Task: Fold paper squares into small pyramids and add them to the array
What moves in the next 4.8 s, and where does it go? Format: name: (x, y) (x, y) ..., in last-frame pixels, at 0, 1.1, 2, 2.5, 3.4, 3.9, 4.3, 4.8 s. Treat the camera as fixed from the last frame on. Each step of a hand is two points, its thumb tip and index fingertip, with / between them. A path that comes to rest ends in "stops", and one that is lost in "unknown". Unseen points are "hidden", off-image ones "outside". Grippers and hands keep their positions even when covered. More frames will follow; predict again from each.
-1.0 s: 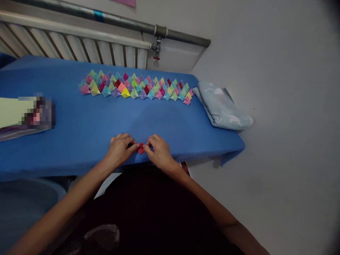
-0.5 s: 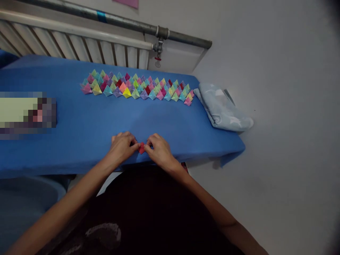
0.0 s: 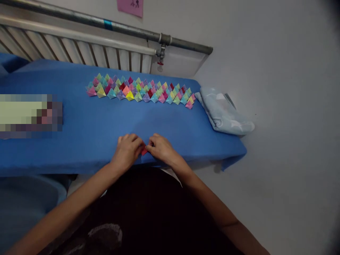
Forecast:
red origami paper: (144, 151) (144, 151) (143, 152) (143, 149) (148, 148) (146, 145) (142, 141) (139, 147)
left hand: (142, 144)/(142, 146) (136, 151)/(144, 150) (135, 152)/(142, 149) (135, 152)/(141, 149) (145, 147)/(143, 152) (145, 145)/(142, 148) (141, 141)/(143, 139) (142, 141)/(138, 141)
right hand: (147, 145)/(150, 148) (145, 145)/(142, 146) (142, 147)/(142, 145) (145, 147)/(146, 145) (149, 147)/(150, 144) (149, 142)/(152, 141) (141, 144)/(141, 142) (139, 145)/(142, 143)

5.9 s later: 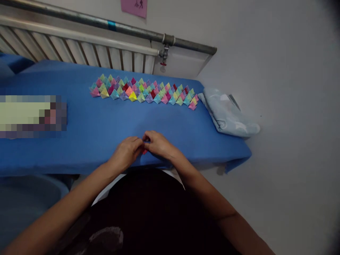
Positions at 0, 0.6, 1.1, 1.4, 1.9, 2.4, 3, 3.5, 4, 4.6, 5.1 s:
left hand: (142, 147)/(142, 150) (141, 152)/(145, 149) (143, 151)/(143, 148) (142, 149)/(142, 148) (140, 145)/(139, 149) (140, 144)/(140, 147) (141, 143)/(137, 147) (141, 149)/(147, 148) (138, 149)/(146, 148) (136, 151)/(144, 148) (134, 152)/(141, 148)
right hand: (145, 145)/(143, 144) (148, 151)/(142, 149) (145, 151)/(143, 151) (146, 151)/(145, 152) (148, 145)/(148, 149) (147, 143)/(148, 148) (147, 143)/(148, 147) (147, 143)/(149, 146) (148, 146)/(149, 146) (144, 145)/(143, 145) (141, 147)/(143, 145)

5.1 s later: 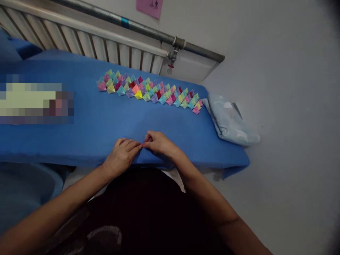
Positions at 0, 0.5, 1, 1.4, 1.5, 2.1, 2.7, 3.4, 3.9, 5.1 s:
red origami paper: (143, 145) (144, 144) (145, 143) (146, 144) (148, 145) (147, 145) (146, 147) (147, 146) (148, 140) (150, 109)
left hand: (137, 149)/(144, 145) (136, 149)/(143, 146) (137, 148)/(143, 146) (138, 150)/(147, 145) (138, 150)/(147, 146) (139, 150)/(147, 146) (140, 145)/(143, 144) (143, 143)/(143, 146) (142, 137)/(144, 139) (149, 104)/(149, 108)
right hand: (143, 145)/(146, 143) (143, 145)/(146, 143) (147, 145)/(149, 143) (148, 145)/(150, 144) (149, 146)/(152, 144) (152, 146)/(153, 145) (154, 147)/(151, 147) (150, 145)/(148, 147) (154, 137)/(153, 139) (151, 110)/(150, 110)

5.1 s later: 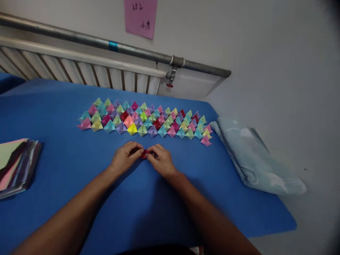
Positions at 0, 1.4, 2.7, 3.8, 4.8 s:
red origami paper: (145, 154) (144, 159) (143, 161) stops
left hand: (143, 150)/(143, 152) (144, 155)/(146, 154) (143, 156)/(143, 160) (141, 158)/(141, 161) (141, 158)/(143, 154)

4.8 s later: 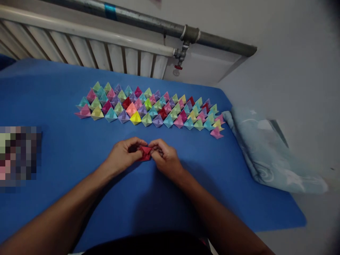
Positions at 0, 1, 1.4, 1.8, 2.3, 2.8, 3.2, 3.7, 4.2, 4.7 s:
left hand: (146, 151)/(147, 146) (146, 148)/(147, 149) (144, 147)/(144, 152) (145, 148)/(145, 151) (145, 153)/(144, 154) (146, 154)/(142, 155) (146, 154)/(141, 155) (145, 154)/(140, 156) (143, 166)/(137, 166) (152, 170)/(144, 158)
right hand: (153, 151)/(148, 149) (150, 150)/(146, 151) (150, 149)/(145, 150) (150, 148)/(146, 149) (152, 151)/(149, 151) (152, 152)/(152, 149) (150, 153)/(151, 148) (150, 153)/(150, 147) (153, 151)/(150, 148) (158, 150)/(141, 140)

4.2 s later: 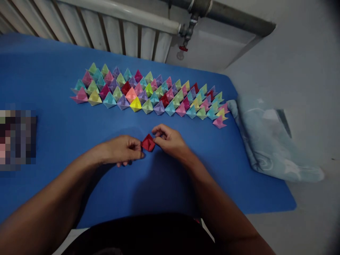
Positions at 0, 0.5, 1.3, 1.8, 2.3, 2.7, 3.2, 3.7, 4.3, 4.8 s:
left hand: (144, 152)/(138, 152) (153, 157)/(145, 145) (138, 143)/(134, 138) (144, 141)/(138, 140) (142, 138)/(140, 140) (141, 136)/(140, 139) (142, 137)/(141, 139) (140, 137)/(139, 139) (143, 138)/(140, 140) (138, 139)/(139, 140)
right hand: (154, 139)/(151, 135) (159, 138)/(142, 127) (161, 140)/(146, 128) (150, 136)/(147, 132) (148, 136)/(146, 131) (147, 136)/(146, 131) (150, 137)/(146, 132) (154, 137)/(150, 137) (149, 138)/(147, 132) (158, 138)/(152, 139)

